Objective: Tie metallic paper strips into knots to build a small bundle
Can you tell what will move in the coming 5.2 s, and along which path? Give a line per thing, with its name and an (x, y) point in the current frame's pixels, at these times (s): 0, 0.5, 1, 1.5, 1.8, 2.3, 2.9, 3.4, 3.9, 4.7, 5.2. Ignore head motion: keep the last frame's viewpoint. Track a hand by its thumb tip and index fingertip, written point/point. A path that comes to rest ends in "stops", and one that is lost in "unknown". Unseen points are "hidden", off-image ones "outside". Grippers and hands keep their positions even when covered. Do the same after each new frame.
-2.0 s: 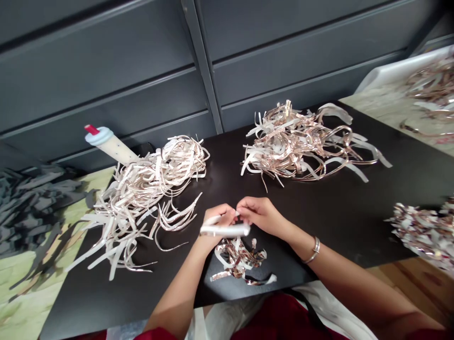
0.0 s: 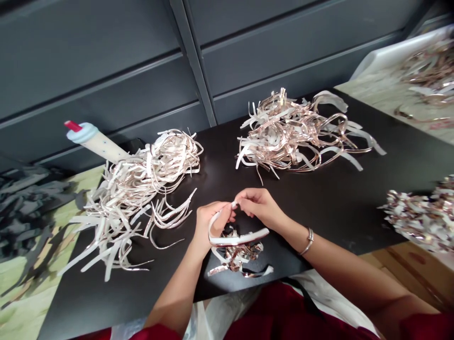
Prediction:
white and rose-gold paper strip: (223, 240) (215, 187) (227, 189) (230, 178) (223, 183) (230, 186) (222, 186) (191, 181) hidden hidden hidden
left hand: (231, 206)/(236, 213) (231, 202)/(230, 216) (236, 211)/(234, 216) (233, 211)/(234, 218) (233, 210)/(234, 219) (236, 211)/(235, 201) (231, 210)/(232, 198) (190, 194)/(193, 185) (163, 208)/(168, 199) (201, 198)/(209, 193) (220, 202)/(228, 200)
right hand: (237, 201)/(235, 207) (234, 208)/(234, 212) (236, 204)/(237, 209) (229, 212)/(236, 209) (237, 203)/(237, 209) (233, 207)/(228, 203) (239, 204)/(224, 203) (242, 237)/(219, 237) (225, 258)/(210, 238) (257, 177)/(256, 175) (269, 191)/(252, 186)

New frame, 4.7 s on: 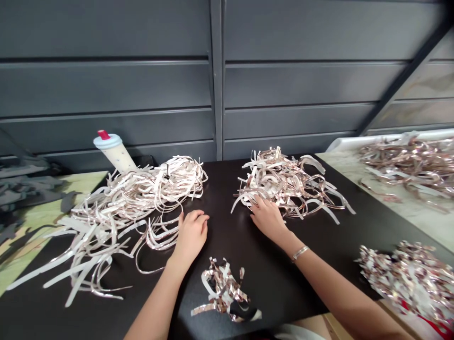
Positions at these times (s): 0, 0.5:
left hand: (203, 222)/(210, 219) (220, 229)/(227, 229)
right hand: (255, 213)/(254, 210) (266, 226)/(252, 219)

